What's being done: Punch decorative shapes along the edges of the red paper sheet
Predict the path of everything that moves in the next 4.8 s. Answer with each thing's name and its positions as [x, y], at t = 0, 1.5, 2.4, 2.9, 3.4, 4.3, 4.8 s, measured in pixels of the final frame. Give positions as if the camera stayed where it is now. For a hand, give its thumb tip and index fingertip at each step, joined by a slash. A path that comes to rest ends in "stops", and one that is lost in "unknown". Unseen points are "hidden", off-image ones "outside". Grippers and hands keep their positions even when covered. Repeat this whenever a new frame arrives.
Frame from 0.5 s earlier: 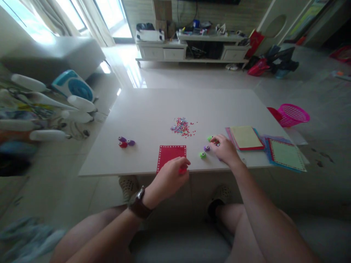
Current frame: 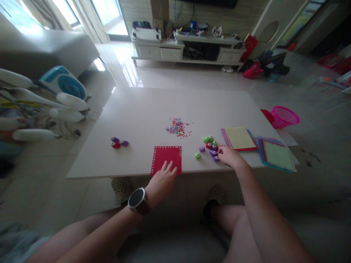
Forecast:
purple craft punch: [216, 158] [195, 162] [189, 161] stops
left hand: [170, 183]/[178, 170] [173, 175]/[181, 166] [176, 174]/[180, 174] [178, 178]/[182, 173] [176, 177]/[183, 167] [177, 178]/[185, 168] [177, 178]/[183, 170]
right hand: [220, 155]/[217, 156] [198, 163]/[192, 162] [189, 165]/[190, 164] [189, 165]/[187, 161] [186, 161]/[187, 162] stops

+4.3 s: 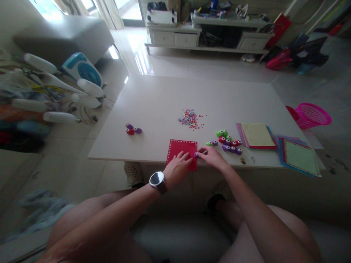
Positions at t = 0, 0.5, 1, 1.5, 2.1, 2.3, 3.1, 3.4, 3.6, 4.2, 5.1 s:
purple craft punch: [197, 155] [197, 154] [197, 153] [197, 153] [200, 151] [200, 150] [205, 152] [205, 153] [205, 153] [197, 150] [155, 146]
left hand: [187, 168]/[195, 160] [187, 168]/[194, 162] [187, 167]/[194, 158] [188, 165]/[198, 152] [185, 165]/[192, 156] [184, 165]/[191, 158] [183, 168]/[190, 159] [184, 168]/[190, 159] [183, 168]/[190, 159] [189, 160]/[191, 155] [152, 146]/[158, 143]
right hand: [196, 154]/[197, 155] [197, 153]/[196, 154] [196, 152]/[196, 153] [197, 152]/[196, 153] [198, 150]/[199, 150] [200, 153]/[199, 150] [205, 155]/[199, 149] [202, 156]/[196, 146] [204, 153]/[199, 146] [199, 154]/[194, 149] [190, 160]/[185, 158]

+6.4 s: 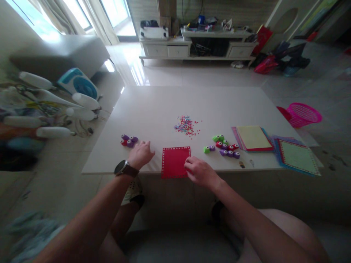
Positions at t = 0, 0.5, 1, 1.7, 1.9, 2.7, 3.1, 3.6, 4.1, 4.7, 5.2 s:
purple craft punch: [140, 149] [130, 144] stops
green craft punch: [206, 150] [204, 152] [201, 155] [199, 157] [198, 160] [202, 152] stops
red craft punch: [219, 145] [219, 145] [219, 145] [219, 145] [219, 145] [217, 147] [215, 150] [203, 153] [194, 160] stops
left hand: [154, 151]/[150, 146] [179, 172]/[185, 166] [180, 175]/[187, 167] [179, 177]/[186, 170] [179, 177]/[186, 170] [177, 177]/[186, 169] [177, 176]/[186, 168] [181, 173]/[187, 169] [181, 173]/[190, 164] [182, 173]/[189, 168] [185, 177]/[189, 168]
right hand: [189, 170]/[187, 172] [199, 157]/[199, 152] [201, 158]/[198, 154] [202, 160]/[198, 157] [198, 162]/[195, 160] [219, 151]/[216, 147] [219, 152]/[215, 150] [203, 154]/[204, 154] [193, 162]/[194, 162] stops

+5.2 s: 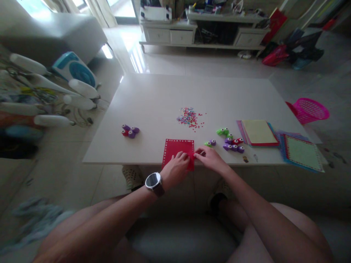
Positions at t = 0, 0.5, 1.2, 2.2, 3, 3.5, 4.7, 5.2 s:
red craft punch: [197, 154] [195, 153] [197, 150] [198, 150] [199, 148] [204, 148] [148, 142] hidden
left hand: [188, 170]/[192, 161] [186, 168]/[192, 159] [186, 167]/[197, 152] [182, 169]/[191, 157] [182, 171]/[192, 158] [181, 171]/[191, 158] [147, 142]/[149, 139] [150, 141]/[152, 138]
right hand: [194, 155]/[195, 155] [194, 153]/[193, 153] [195, 154]/[194, 154] [199, 152]/[197, 150] [201, 154]/[194, 147] [206, 150]/[201, 148] [185, 163]/[179, 161] [186, 166]/[181, 165]

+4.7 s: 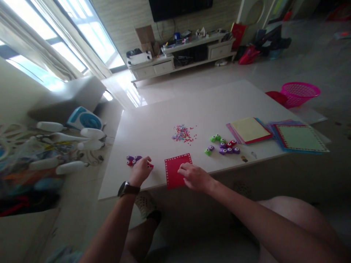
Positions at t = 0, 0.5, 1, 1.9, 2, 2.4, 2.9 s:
red craft punch: [150, 166] hidden hidden [141, 160] stops
purple craft punch: [223, 151] [223, 151] [223, 151] [223, 151] [223, 151] [218, 155] [212, 160]
left hand: [150, 166]/[152, 163] [152, 165]/[154, 161] [154, 165]/[152, 161] [188, 181]/[192, 176] [188, 181]/[193, 176] [186, 183]/[192, 173] [183, 181]/[192, 173]
right hand: [187, 177]/[181, 177] [188, 180]/[183, 180] [188, 187]/[185, 187] [194, 204]/[195, 202] [191, 203]/[193, 201] [214, 155]/[213, 153] [215, 163]/[210, 163]

